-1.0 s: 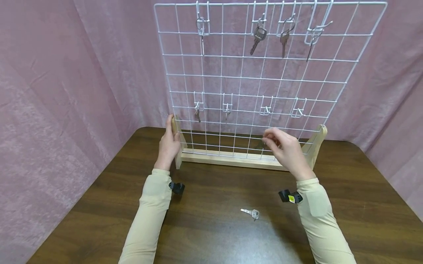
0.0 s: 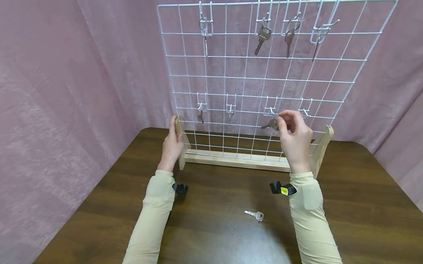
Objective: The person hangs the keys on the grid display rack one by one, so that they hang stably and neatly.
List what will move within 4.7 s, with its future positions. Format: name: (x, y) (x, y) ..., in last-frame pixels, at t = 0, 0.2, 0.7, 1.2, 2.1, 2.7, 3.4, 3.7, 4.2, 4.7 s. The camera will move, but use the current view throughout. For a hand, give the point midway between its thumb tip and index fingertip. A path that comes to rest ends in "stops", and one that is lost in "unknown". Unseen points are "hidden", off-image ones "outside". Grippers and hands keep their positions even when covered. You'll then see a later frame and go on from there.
right hand: (276, 115) (276, 117) (276, 116) (274, 115) (273, 116) (270, 119) (242, 171) (250, 204) (258, 220) (259, 220)

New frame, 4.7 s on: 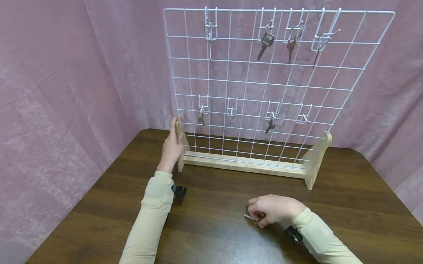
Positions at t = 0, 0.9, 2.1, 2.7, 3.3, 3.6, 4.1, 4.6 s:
silver key with ring: (252, 219) (256, 212) (276, 173) (284, 160) (309, 132) (312, 132) (309, 132) (305, 132)
right hand: (258, 223) (262, 211) (275, 168) (287, 153) (316, 119) (319, 120) (314, 121) (311, 122)

